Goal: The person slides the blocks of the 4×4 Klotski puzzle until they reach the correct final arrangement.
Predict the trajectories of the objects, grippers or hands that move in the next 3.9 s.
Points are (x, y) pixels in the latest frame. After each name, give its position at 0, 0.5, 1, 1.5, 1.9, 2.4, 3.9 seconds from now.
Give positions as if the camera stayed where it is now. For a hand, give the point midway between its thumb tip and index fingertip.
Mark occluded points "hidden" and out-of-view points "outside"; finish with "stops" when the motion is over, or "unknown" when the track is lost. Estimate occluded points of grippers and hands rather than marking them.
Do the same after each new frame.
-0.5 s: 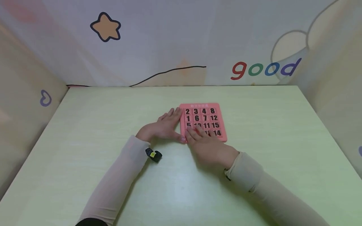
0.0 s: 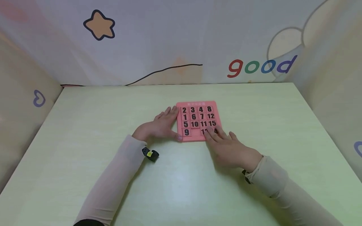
pink number 13 tile: (205, 132) (196, 132) stops
pink number 14 tile: (215, 131) (213, 132) (210, 132) (208, 133) stops
pink number 15 tile: (212, 124) (212, 124) (212, 124) (212, 124) (212, 124) (212, 124) (213, 134)
right hand: (209, 141) (200, 141) (198, 139) (211, 141) (203, 139) (213, 129) (210, 125)

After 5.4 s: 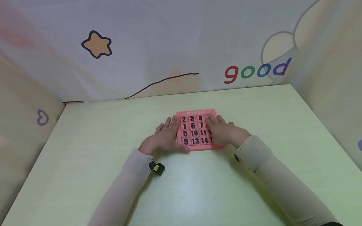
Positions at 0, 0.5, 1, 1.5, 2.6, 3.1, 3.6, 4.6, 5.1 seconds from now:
pink number 4 tile: (200, 118) (200, 118) (202, 118) (210, 117) stops
pink number 3 tile: (192, 119) (192, 119) (192, 119) (192, 119) (195, 119) (202, 118) stops
pink number 2 tile: (184, 119) (184, 119) (184, 119) (184, 119) (184, 119) (184, 119) (187, 119) (193, 118) (193, 118)
right hand: (209, 125) (208, 129) (196, 125) (203, 125) (193, 125) (199, 125) (185, 129) (185, 133) (184, 128)

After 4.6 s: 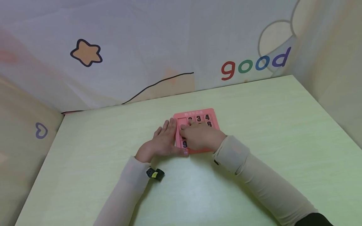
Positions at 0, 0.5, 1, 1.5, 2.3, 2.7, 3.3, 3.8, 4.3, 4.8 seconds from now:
pink number 5 tile: hidden hidden hidden (184, 136) (183, 128) stops
pink number 9 tile: (185, 144) (185, 144) hidden hidden hidden (185, 144) (185, 135) stops
pink number 13 tile: hidden hidden hidden hidden hidden hidden hidden (194, 143) (185, 144) (185, 145)
right hand: (183, 135) (182, 130) (180, 136) (182, 143) (182, 142) (185, 149) (184, 141) (197, 148) (188, 151) (196, 153)

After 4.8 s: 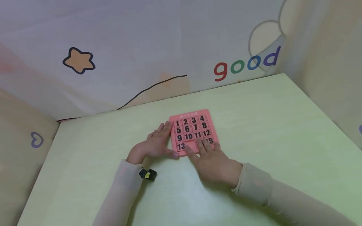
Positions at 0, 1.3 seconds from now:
pink number 14 tile: (200, 144) (191, 145)

